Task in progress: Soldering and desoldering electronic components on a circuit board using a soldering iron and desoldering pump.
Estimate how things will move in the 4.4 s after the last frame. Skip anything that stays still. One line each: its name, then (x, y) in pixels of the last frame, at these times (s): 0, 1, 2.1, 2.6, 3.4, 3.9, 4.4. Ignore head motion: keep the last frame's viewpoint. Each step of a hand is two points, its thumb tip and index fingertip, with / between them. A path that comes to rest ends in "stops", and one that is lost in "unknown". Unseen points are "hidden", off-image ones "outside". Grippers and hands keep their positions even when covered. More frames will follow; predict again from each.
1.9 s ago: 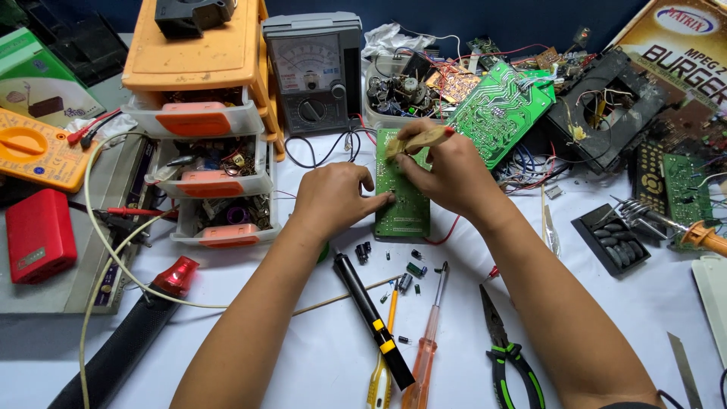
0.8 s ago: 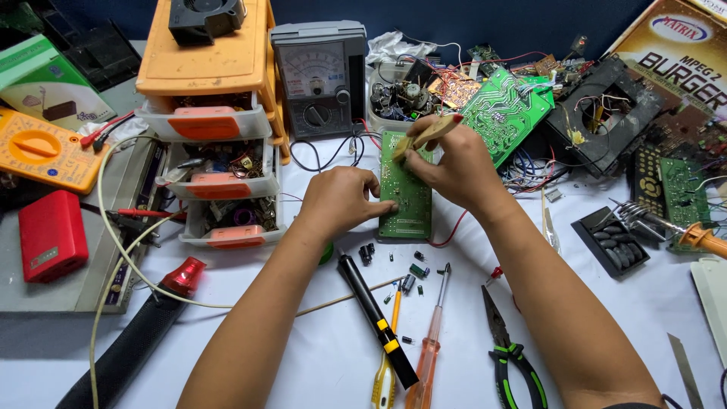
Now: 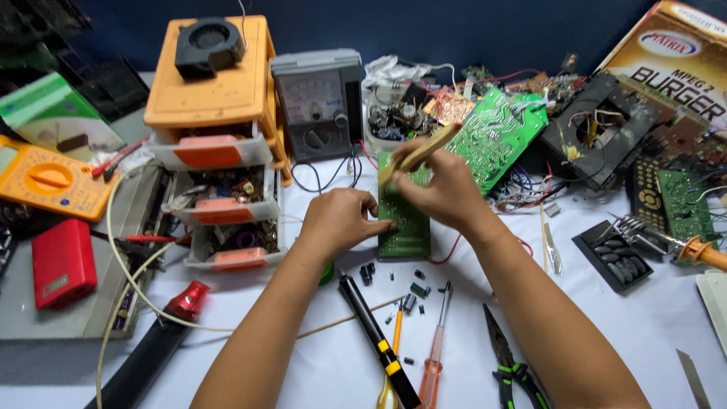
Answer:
wooden-handled paintbrush: (417, 156) (423, 129) (446, 142) (463, 153) (405, 193) (423, 176) (408, 205)
right hand: (390, 177)/(391, 156) (398, 150)/(397, 133) (423, 158)/(427, 145) (441, 167)/(445, 152) (387, 206)/(394, 199) (402, 189)/(403, 177) (387, 215)/(394, 211)

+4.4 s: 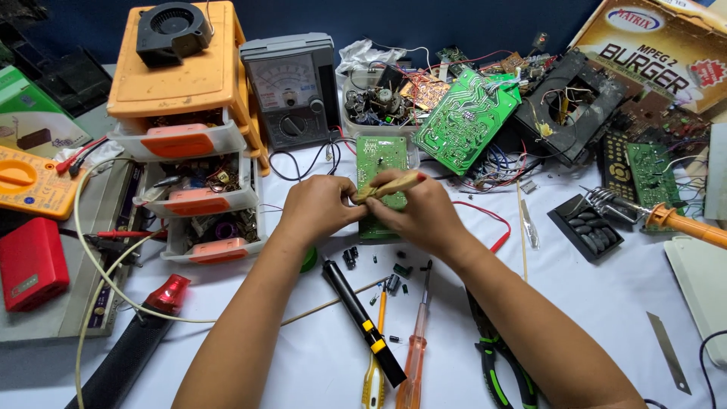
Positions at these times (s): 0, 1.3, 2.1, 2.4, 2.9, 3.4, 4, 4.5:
wooden-handled paintbrush: (387, 189) (418, 200) (417, 195) (405, 218) (414, 212) (403, 225) (409, 222) (418, 218)
right hand: (367, 200)/(373, 195) (394, 208)/(399, 205) (399, 204)/(403, 200) (387, 232)/(383, 224) (397, 219)/(389, 205) (389, 235)/(382, 227) (397, 235)/(393, 227) (403, 231)/(401, 220)

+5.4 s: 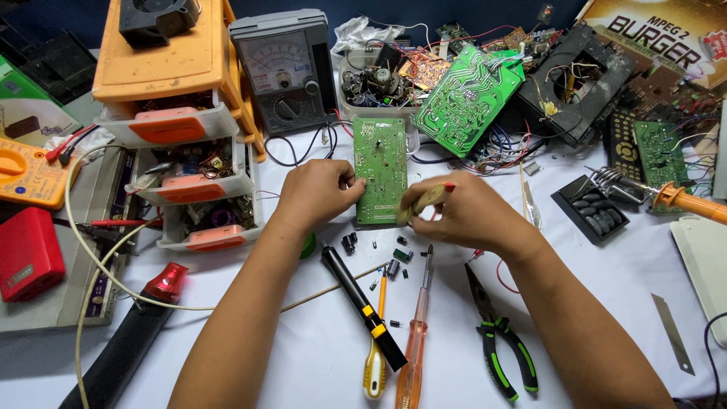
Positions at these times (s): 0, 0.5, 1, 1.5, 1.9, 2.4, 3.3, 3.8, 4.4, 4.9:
wooden-handled paintbrush: (425, 201) (432, 186) (490, 137) (455, 259) (438, 267) stops
orange-handled soldering iron: (666, 195) (666, 195) (666, 195) (666, 195) (666, 195) (666, 195) (666, 195) (670, 197) outside (509, 74)
left hand: (360, 183)/(347, 193) (360, 183)/(348, 191) (360, 180)/(346, 192) (343, 163)/(339, 177) (338, 158)/(335, 155) (332, 142)/(329, 160) (326, 161)/(327, 140) (330, 162)/(331, 142) (338, 152)/(338, 151) (341, 154)/(340, 162)
right hand: (414, 222)/(404, 212) (421, 200)/(415, 187) (455, 176)/(458, 134) (450, 270)/(456, 204) (488, 212)/(476, 171) (494, 205)/(483, 194) outside/(723, 247) (715, 203)/(707, 201) outside (531, 68)/(522, 71)

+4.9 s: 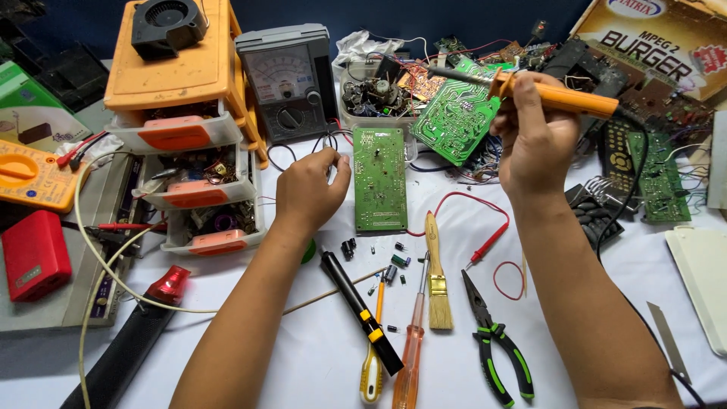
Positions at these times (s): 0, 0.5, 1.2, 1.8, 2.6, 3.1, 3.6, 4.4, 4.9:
orange-handled soldering iron: (503, 85) (458, 169) (445, 182) (434, 183) stops
left hand: (343, 161)/(342, 169) (345, 165)/(343, 167) (349, 176)/(346, 178) (350, 178)/(347, 180) (350, 178)/(345, 182) (350, 178)/(346, 181) (345, 169)/(342, 169) (353, 176)/(349, 175) (353, 178)/(351, 178)
right hand: (524, 80)/(516, 83) (476, 161)/(470, 162) (459, 176)/(455, 176) (449, 180)/(446, 178) (447, 181)/(443, 178) (447, 182)/(443, 179) (447, 182)/(443, 179) (454, 181)/(452, 180) (452, 182)/(451, 180)

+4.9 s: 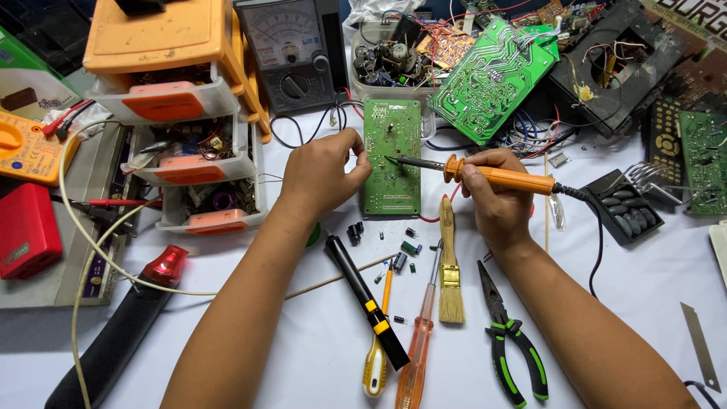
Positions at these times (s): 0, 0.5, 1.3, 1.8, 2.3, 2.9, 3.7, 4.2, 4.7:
orange-handled soldering iron: (453, 168) (453, 169) (451, 170) (462, 169) (474, 166) (476, 163) (475, 164) (469, 165) (467, 166)
black and yellow desoldering pump: (367, 301) (367, 301) (367, 301) (367, 301) (367, 301) (374, 275) (312, 90) (317, 96) (318, 96)
left hand: (361, 157)/(358, 157) (362, 157)/(357, 156) (352, 147)/(349, 147) (322, 132)/(334, 121) (355, 222)/(372, 211) (381, 272)/(385, 261) (285, 71)/(301, 63) (289, 75)/(305, 72) (291, 75)/(307, 72)
right hand: (472, 165)/(470, 162) (471, 166)/(469, 163) (468, 167)/(468, 166) (479, 167)/(477, 166) (493, 164)/(490, 161) (495, 166)/(495, 163) (494, 164)/(489, 160) (487, 167)/(483, 164) (486, 168)/(483, 166)

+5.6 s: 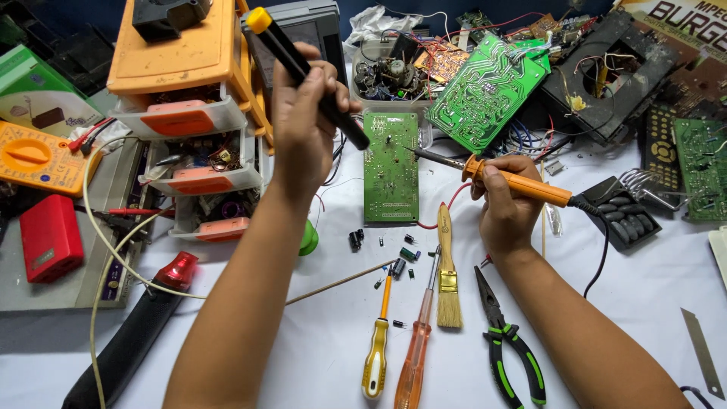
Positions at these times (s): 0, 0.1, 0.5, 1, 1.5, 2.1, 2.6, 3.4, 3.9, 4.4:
black and yellow desoldering pump: (315, 86) (310, 94) (280, 174) (311, 62) (347, 34) (329, 17) (362, 320) stops
left hand: (317, 73)/(315, 59) (285, 76)/(316, 91) (227, 164)/(296, 191) (292, 34)/(317, 49) outside (365, 37)/(369, 33) (375, 326)/(381, 332) (347, 292)/(358, 287) (379, 250)/(379, 248) (375, 248)/(375, 245)

